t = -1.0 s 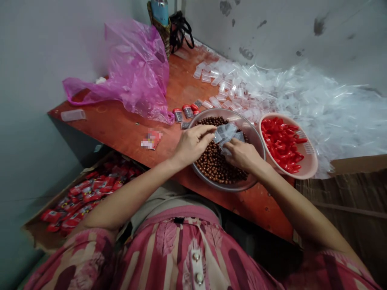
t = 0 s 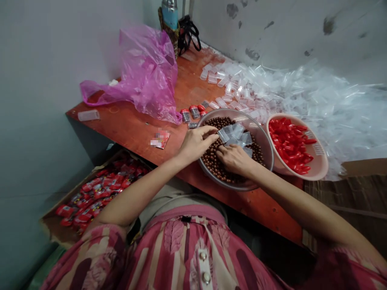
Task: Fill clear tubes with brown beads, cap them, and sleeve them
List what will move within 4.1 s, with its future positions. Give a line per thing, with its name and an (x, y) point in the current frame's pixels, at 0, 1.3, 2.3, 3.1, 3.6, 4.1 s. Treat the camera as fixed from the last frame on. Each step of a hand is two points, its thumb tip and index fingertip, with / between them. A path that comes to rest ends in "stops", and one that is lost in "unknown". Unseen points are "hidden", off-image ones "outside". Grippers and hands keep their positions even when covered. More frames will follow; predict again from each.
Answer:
clear plastic tube: (221, 150) (227, 145) (226, 143) (232, 139) (236, 140) (232, 146)
red plastic cap: hidden hidden hidden (242, 143) (251, 136) (239, 146)
left hand: (217, 135)/(219, 130) (240, 146)/(242, 140) (244, 141)/(242, 136) (240, 137)/(238, 132) (237, 143)/(241, 137) (236, 147)/(244, 143)
right hand: (224, 158)/(220, 156) (268, 150)/(263, 143) (296, 140)/(295, 134) (249, 137)/(242, 137) (251, 142)/(252, 130) (241, 149)/(238, 146)

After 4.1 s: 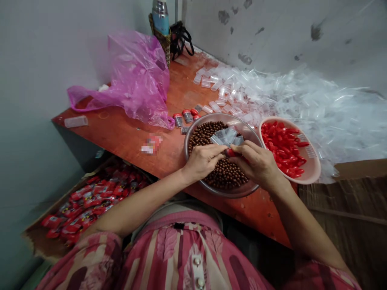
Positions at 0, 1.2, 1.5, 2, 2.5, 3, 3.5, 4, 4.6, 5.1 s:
clear plastic tube: (224, 151) (217, 149) (197, 108) (176, 96) stops
red plastic cap: (231, 151) (221, 144) (202, 102) (171, 98) stops
clear plastic tube: hidden hidden hidden hidden hidden (221, 139) (224, 151) (213, 156) (225, 159) (218, 154)
left hand: (226, 154)/(234, 150) (225, 148)/(233, 141) (210, 110)/(210, 98) (220, 135)/(221, 127) (215, 133)/(216, 126) (214, 141)/(219, 129) (209, 137)/(218, 130) (210, 136)/(216, 130) stops
right hand: (231, 156)/(228, 152) (237, 140)/(225, 143) (273, 131)/(268, 128) (270, 130)/(274, 126) (228, 148)/(226, 141) (223, 138)/(221, 136) (222, 146)/(224, 145) (211, 163)/(211, 152) (229, 162)/(221, 157) (215, 162)/(214, 145)

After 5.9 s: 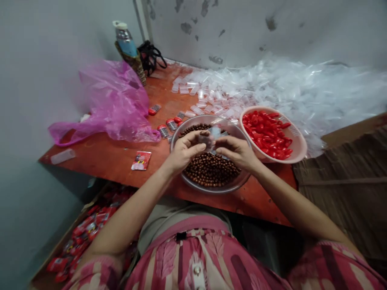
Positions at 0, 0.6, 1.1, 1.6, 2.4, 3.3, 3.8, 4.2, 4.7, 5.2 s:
clear plastic tube: (208, 142) (200, 147) (205, 146) (210, 145) (206, 153) (204, 147) (192, 130) (173, 122) (169, 127) (165, 130)
red plastic cap: hidden hidden (258, 106) (212, 138) (208, 148) (207, 138) (193, 121) (174, 112) (172, 118) (170, 123)
clear plastic tube: hidden hidden hidden hidden hidden hidden hidden (216, 147) (208, 152) (213, 154)
left hand: (207, 145)/(209, 134) (209, 146)/(207, 139) (199, 136)/(209, 138) (209, 154)/(214, 144) (207, 157)/(211, 157) (203, 147)/(205, 141) (191, 129)/(190, 125) (175, 119)/(172, 115) (165, 124)/(162, 115) (191, 131)/(192, 124)
right hand: (216, 151)/(212, 144) (258, 120)/(259, 120) (257, 119)/(255, 113) (218, 149)/(211, 142) (215, 156)/(204, 147) (201, 155)/(202, 129) (208, 146)/(212, 117) (214, 151)/(220, 146) (213, 154)/(203, 143) (215, 155)/(211, 153)

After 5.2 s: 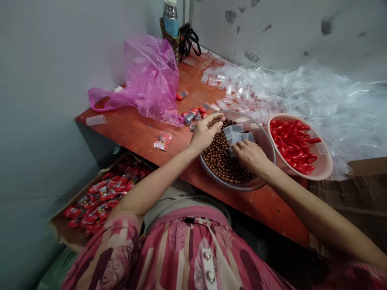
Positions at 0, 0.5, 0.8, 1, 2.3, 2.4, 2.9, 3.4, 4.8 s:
clear plastic tube: (233, 151) (223, 149) (236, 139) (237, 140) (234, 143) (234, 142) (240, 140) (235, 139) (233, 149)
red plastic cap: hidden hidden hidden hidden hidden hidden (254, 137) (248, 140) (240, 147)
left hand: (224, 122)/(226, 116) (222, 125)/(224, 118) (235, 145)/(237, 137) (238, 144)/(238, 139) (245, 143)/(243, 139) (244, 142)/(242, 136) (246, 138)/(248, 134) (243, 138)/(243, 134) (236, 150)/(242, 147)
right hand: (236, 152)/(232, 150) (225, 156)/(220, 143) (233, 148)/(233, 135) (242, 144)/(242, 133) (282, 129)/(278, 127) (285, 128)/(284, 128) (262, 154)/(255, 148) (244, 145)/(243, 138) (242, 151)/(236, 141)

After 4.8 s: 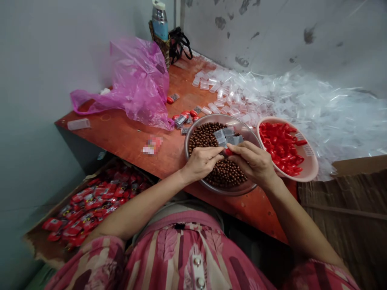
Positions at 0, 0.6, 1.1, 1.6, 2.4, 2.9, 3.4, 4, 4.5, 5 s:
clear plastic tube: (222, 154) (228, 149) (223, 151) (207, 140) (185, 125) (185, 125) (185, 125) (185, 125) hidden hidden
clear plastic tube: hidden hidden hidden hidden (229, 129) (231, 134) (208, 155) (225, 144) (230, 146) (226, 142)
clear plastic tube: hidden hidden hidden hidden (223, 137) (216, 126) (210, 127) (204, 129) stops
left hand: (224, 155)/(231, 152) (224, 151)/(230, 144) (222, 151)/(230, 143) unknown
right hand: (230, 156)/(224, 146) (245, 144)/(237, 143) (230, 144)/(225, 146) (266, 135)/(263, 133) (224, 132)/(224, 121) (228, 144)/(230, 129) (212, 163)/(208, 160) (224, 154)/(224, 137) (235, 152)/(233, 144) (282, 132)/(277, 132)

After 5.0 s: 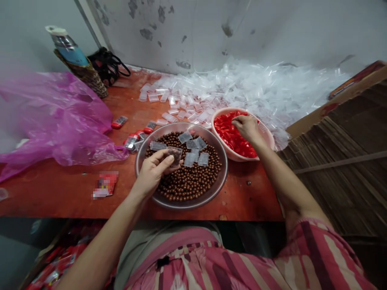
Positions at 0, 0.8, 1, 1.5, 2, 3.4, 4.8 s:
clear plastic tube: (174, 156) (171, 156) (164, 158) (162, 158) (168, 158) (170, 162) (174, 163)
red plastic cap: hidden (201, 135) (178, 152) (179, 155) (180, 153) (168, 156) (178, 156)
red plastic cap: hidden (212, 129) (186, 153) (190, 165) (189, 167) (185, 158) (190, 151)
left hand: (176, 156)/(177, 152) (173, 160)/(177, 154) (164, 159)/(169, 152) (163, 162)/(170, 152) (167, 161)/(174, 152) (167, 166)/(174, 152) (170, 167)/(176, 157)
right hand: (232, 122)/(229, 123) (211, 131)/(213, 123) (186, 153)/(189, 148) (177, 161)/(176, 147) (181, 157)/(176, 146) (184, 166)/(180, 141) (175, 149)/(171, 154)

